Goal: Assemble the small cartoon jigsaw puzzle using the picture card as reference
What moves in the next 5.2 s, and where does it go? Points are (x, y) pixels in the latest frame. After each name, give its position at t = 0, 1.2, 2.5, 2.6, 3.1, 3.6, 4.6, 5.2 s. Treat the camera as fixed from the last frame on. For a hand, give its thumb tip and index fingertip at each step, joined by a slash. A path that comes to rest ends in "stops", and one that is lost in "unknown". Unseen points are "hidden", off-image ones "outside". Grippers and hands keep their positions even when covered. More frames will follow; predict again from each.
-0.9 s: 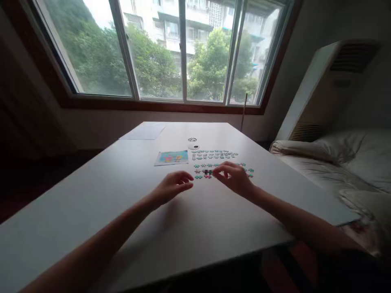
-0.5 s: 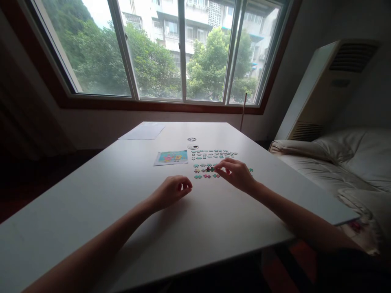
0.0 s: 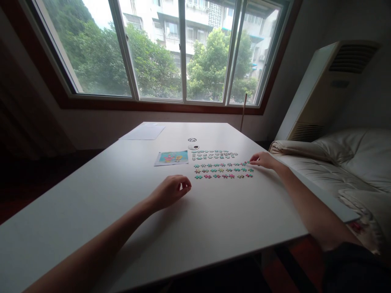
cartoon picture card: (172, 158) (173, 158) (166, 172) stops
left hand: (188, 188)/(189, 190) (170, 168)/(171, 161) (146, 182)/(150, 180) (147, 182)/(150, 181) (147, 181)/(148, 175) (146, 181)/(148, 173) (146, 178)/(149, 171) (145, 178)/(147, 170)
right hand: (249, 163)/(251, 163) (226, 171)/(225, 172) (175, 197)/(178, 185) (177, 195)/(179, 185) (179, 195)/(182, 188) (179, 194)/(183, 187) unknown

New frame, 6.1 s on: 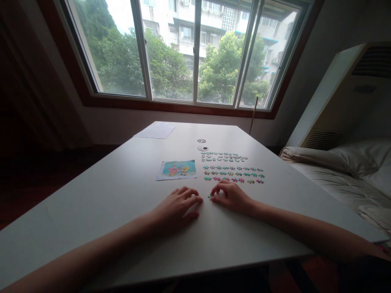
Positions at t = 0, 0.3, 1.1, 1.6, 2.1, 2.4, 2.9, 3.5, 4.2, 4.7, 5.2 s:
light green puzzle piece: hidden hidden hidden hidden hidden (222, 156) (221, 155) (188, 199) (189, 198) (182, 198) (183, 201)
left hand: (197, 214)/(204, 202) (200, 218)/(208, 200) (201, 219)/(210, 201) (201, 220)/(210, 202) (182, 197)/(187, 190) (175, 192)/(179, 188) (178, 197)/(183, 193) (173, 206)/(180, 201) (175, 207)/(188, 202) (173, 214)/(184, 204) (173, 214)/(183, 207)
right hand: (213, 199)/(212, 196) (216, 198)/(212, 194) (217, 202)/(215, 199) (217, 203)/(215, 200) (225, 162)/(224, 163) (222, 154)/(222, 154) (218, 154)/(219, 153) (190, 198)/(186, 198) (217, 201)/(214, 197) (220, 201)/(218, 199) (221, 203)/(219, 200)

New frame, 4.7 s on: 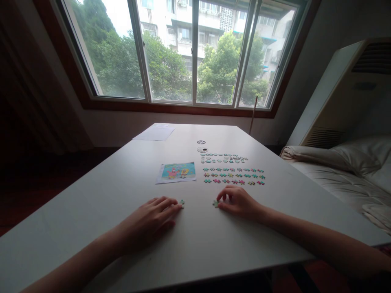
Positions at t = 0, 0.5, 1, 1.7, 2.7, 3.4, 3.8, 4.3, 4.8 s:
light green puzzle piece: hidden hidden hidden hidden (203, 155) (203, 155) (203, 155) (201, 154) (214, 202)
left hand: (173, 220)/(183, 209) (173, 220)/(183, 213) (173, 221)/(183, 216) (173, 223)/(184, 217) (174, 223)/(182, 221) (187, 196)/(188, 200) (181, 192)/(182, 196) (181, 192)/(182, 196) (195, 215)/(200, 217)
right hand: (221, 205)/(218, 203) (221, 207)/(220, 204) (221, 210)/(220, 205) (221, 209)/(220, 205) (221, 210)/(220, 206) (212, 162)/(212, 163) (203, 156)/(204, 154) (200, 155)/(202, 155) (214, 202)/(215, 202)

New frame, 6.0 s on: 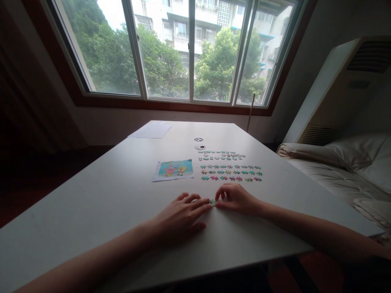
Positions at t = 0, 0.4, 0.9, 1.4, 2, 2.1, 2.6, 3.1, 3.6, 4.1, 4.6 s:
left hand: (204, 225)/(214, 208) (205, 224)/(213, 209) (206, 222)/(213, 209) (204, 226)/(212, 209) (173, 203)/(167, 206) (174, 203)/(165, 206) (179, 208)/(164, 208) (177, 204)/(164, 206) (177, 209)/(164, 206) (176, 198)/(166, 201) (171, 192)/(164, 196)
right hand: (217, 206)/(218, 201) (217, 207)/(216, 202) (218, 207)/(217, 202) (217, 208)/(218, 203) (216, 208)/(214, 205) (215, 207)/(214, 204) (214, 208)/(211, 204) (216, 207)/(213, 204) (216, 206)/(213, 204) (219, 191)/(218, 189) (218, 151)/(218, 150)

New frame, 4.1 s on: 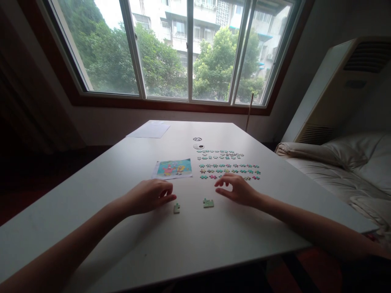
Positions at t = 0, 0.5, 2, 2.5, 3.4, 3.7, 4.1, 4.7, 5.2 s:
teal puzzle piece: (218, 151) (218, 150) (177, 185) stops
teal puzzle piece: hidden hidden (225, 151) (225, 151) (225, 151) (225, 152) (225, 152) (225, 152) (205, 164)
left hand: (175, 197)/(165, 200) (170, 191)/(163, 195) (154, 171)/(157, 165) (154, 171)/(158, 164) (155, 171)/(158, 165) (154, 171)/(157, 164) stops
right hand: (218, 189)/(217, 188) (217, 150)/(217, 149) (180, 187)/(176, 184) (176, 188)/(176, 185) (178, 186)/(176, 181) (198, 159)/(196, 159) unknown

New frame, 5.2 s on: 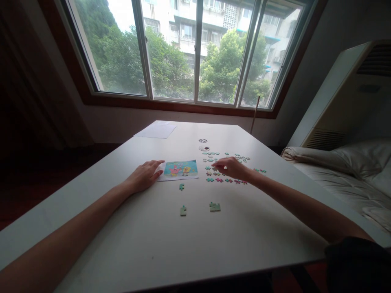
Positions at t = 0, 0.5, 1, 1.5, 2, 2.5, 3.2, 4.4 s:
light green puzzle piece: (218, 207) (218, 207) (218, 207) (222, 215) (232, 222) stops
light green puzzle piece: (183, 211) (183, 211) (183, 211) (184, 215) (185, 225) stops
light green puzzle piece: (213, 207) (213, 207) (213, 207) (218, 216) (226, 222) stops
teal puzzle piece: (181, 187) (182, 188) (185, 191) (188, 192) (188, 192) (192, 192) (193, 195) (193, 196)
teal puzzle piece: (214, 167) (214, 193) (212, 192) (212, 191) (212, 191) (223, 194) stops
left hand: (162, 171)/(164, 162) (180, 191)/(184, 191) (184, 196)/(189, 195) (184, 214)/(186, 216) (185, 197)/(186, 200) (185, 201)/(194, 199) stops
right hand: (218, 167)/(212, 167) (221, 190)/(216, 192) (216, 190)/(210, 190) (223, 220)/(217, 215) (224, 206)/(216, 202) (231, 200)/(222, 198) (231, 198)/(227, 198) (231, 199)/(227, 199)

